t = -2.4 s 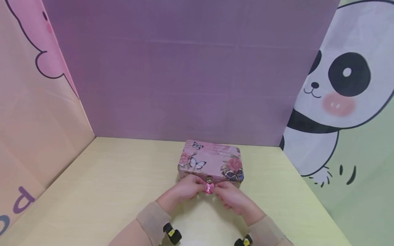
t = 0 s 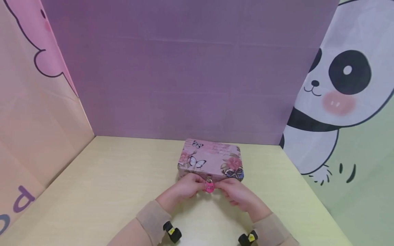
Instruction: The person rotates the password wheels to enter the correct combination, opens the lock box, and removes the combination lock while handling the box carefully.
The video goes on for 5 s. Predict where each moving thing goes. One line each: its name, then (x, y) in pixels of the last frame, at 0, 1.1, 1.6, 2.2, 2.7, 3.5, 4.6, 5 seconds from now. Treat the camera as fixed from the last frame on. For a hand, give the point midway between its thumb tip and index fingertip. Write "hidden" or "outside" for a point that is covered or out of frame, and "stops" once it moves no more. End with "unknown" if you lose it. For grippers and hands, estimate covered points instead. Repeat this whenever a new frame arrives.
right hand: (219, 188) (211, 188) (210, 189) (210, 190) (210, 190) (217, 187) (213, 187) (211, 189)

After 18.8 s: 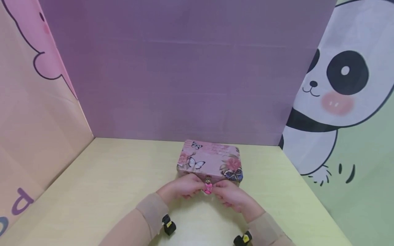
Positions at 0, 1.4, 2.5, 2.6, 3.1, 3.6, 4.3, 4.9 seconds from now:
right hand: (210, 192) (211, 193) (214, 189) (215, 188) (219, 189) (213, 190) stops

